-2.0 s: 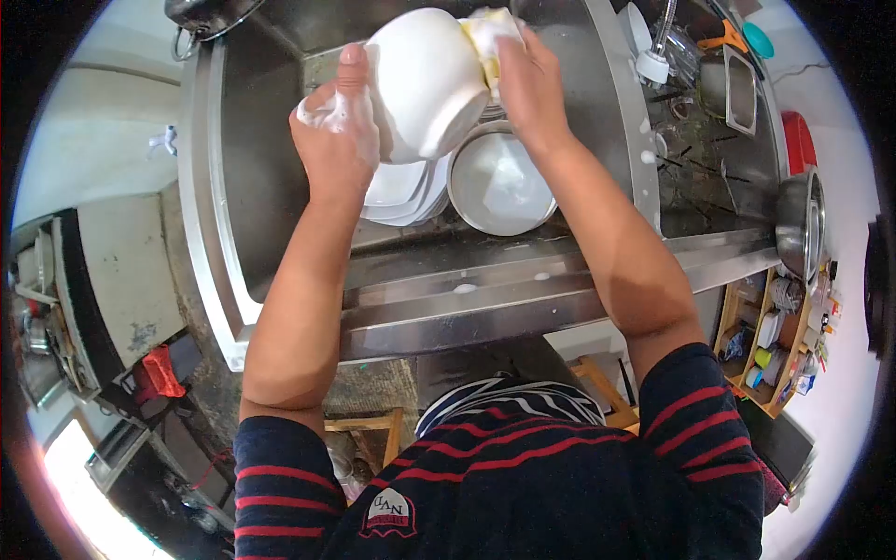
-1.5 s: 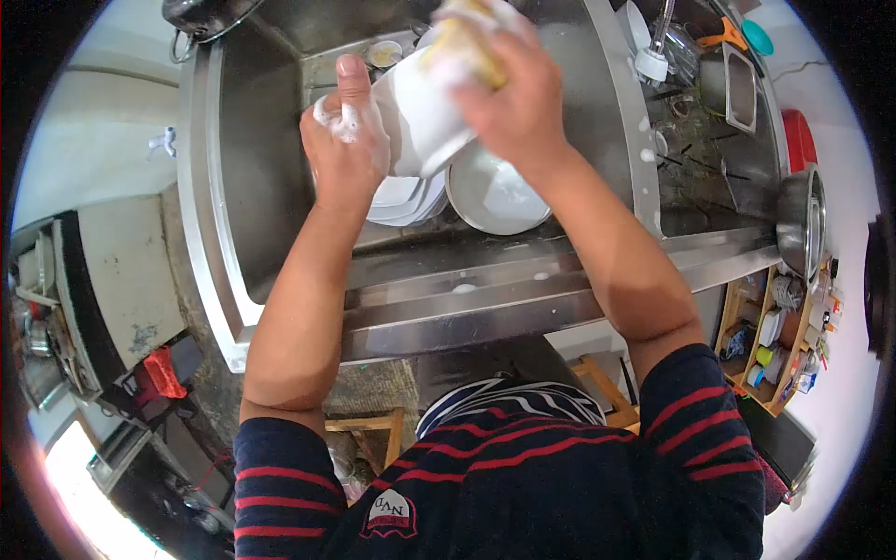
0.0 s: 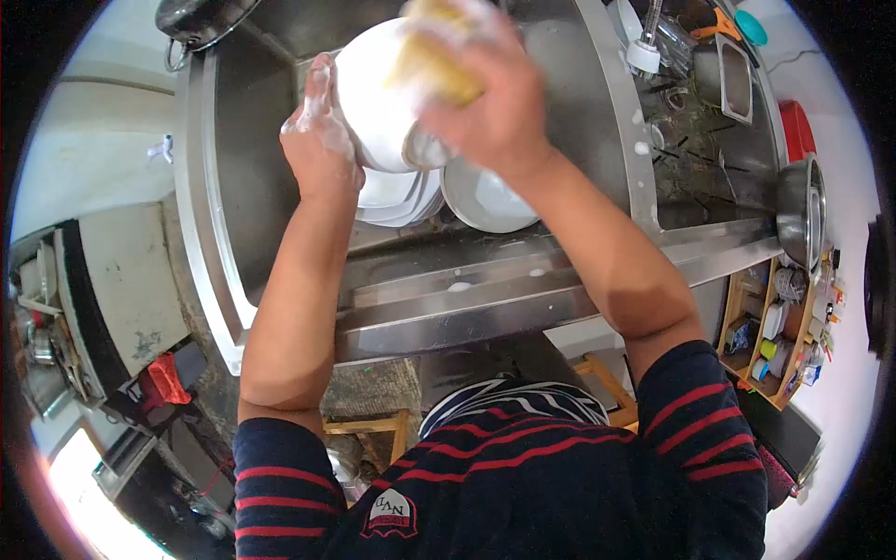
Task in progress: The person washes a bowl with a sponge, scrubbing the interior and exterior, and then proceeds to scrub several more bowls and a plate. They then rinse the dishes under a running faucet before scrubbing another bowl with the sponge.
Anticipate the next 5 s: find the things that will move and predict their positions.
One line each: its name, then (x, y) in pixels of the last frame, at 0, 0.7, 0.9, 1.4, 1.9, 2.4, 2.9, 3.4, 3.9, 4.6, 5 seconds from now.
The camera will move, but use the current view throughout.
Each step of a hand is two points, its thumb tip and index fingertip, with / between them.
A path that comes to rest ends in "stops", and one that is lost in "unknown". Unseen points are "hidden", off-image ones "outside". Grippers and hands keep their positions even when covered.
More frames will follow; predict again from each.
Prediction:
large white ceramic bowl: (398, 95) (359, 66) (397, 88) (405, 94) (393, 86) (412, 74) (396, 92) (354, 70) (399, 103) (358, 71) (352, 73)
yellow soapy sponge: (437, 59) (474, 49) (464, 33) (490, 55) (490, 28) (516, 29) (430, 57) (467, 55) (430, 55) (467, 69) (391, 81)
left hand: (314, 63)/(330, 61) (260, 72)/(273, 51) (288, 61)/(316, 57) (302, 55)/(330, 64) (264, 79)/(296, 56) (303, 76)/(331, 55) (320, 53)/(343, 63) (262, 75)/(282, 51) (331, 56)/(346, 89) (250, 79)/(292, 50) (269, 86)/(309, 56)
right hand: (417, 108)/(417, 40) (461, 50)/(466, 14) (450, 56)/(451, 11) (496, 33)/(470, 32) (481, 43)/(465, 21) (546, 26)/(500, 19) (420, 72)/(424, 13) (472, 51)/(459, 34) (421, 65)/(431, 4) (481, 42)/(447, 42) (399, 102)/(404, 43)

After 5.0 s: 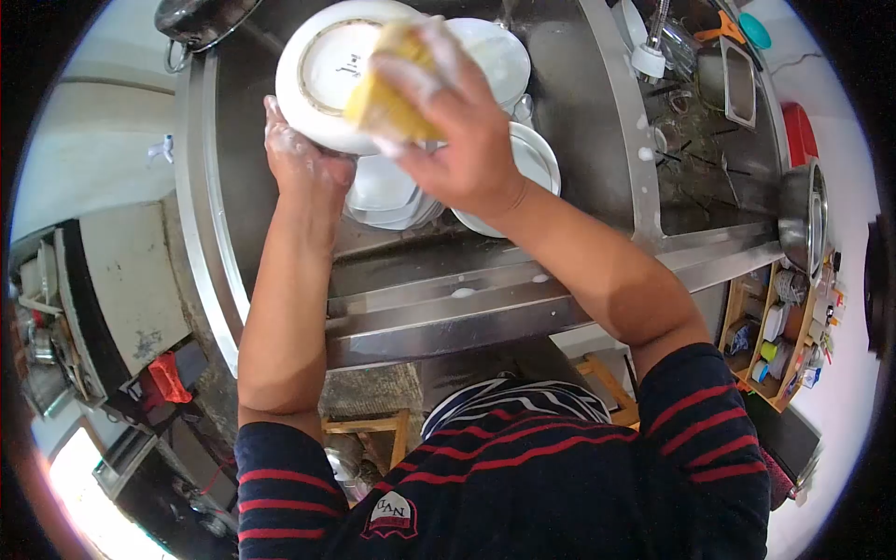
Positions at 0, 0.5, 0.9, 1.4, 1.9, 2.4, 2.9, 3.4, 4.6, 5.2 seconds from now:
large white ceramic bowl: (356, 76) (371, 91) (386, 93) (346, 78) (372, 77) (426, 127) (403, 118) (349, 76) (382, 108) (400, 78)
yellow soapy sponge: (396, 87) (420, 76) (356, 117) (356, 114) (480, 40) (454, 43) (402, 78) (432, 47) (493, 57) (387, 140)
left hand: (271, 89)/(311, 58) (285, 80)/(317, 67) (297, 93)/(344, 70) (272, 102)/(307, 69) (264, 70)/(305, 49) (347, 68)/(371, 95) (329, 81)/(355, 81) (273, 99)/(308, 68) (295, 88)/(320, 70) (339, 85)/(358, 82)
right hand: (404, 108)/(409, 48) (430, 110)/(414, 49) (373, 162)/(336, 134) (380, 143)/(345, 115) (489, 42)/(481, 15) (449, 61)/(446, 37) (403, 119)/(388, 80) (421, 67)/(427, 23) (472, 66)/(432, 41) (401, 159)/(383, 115)

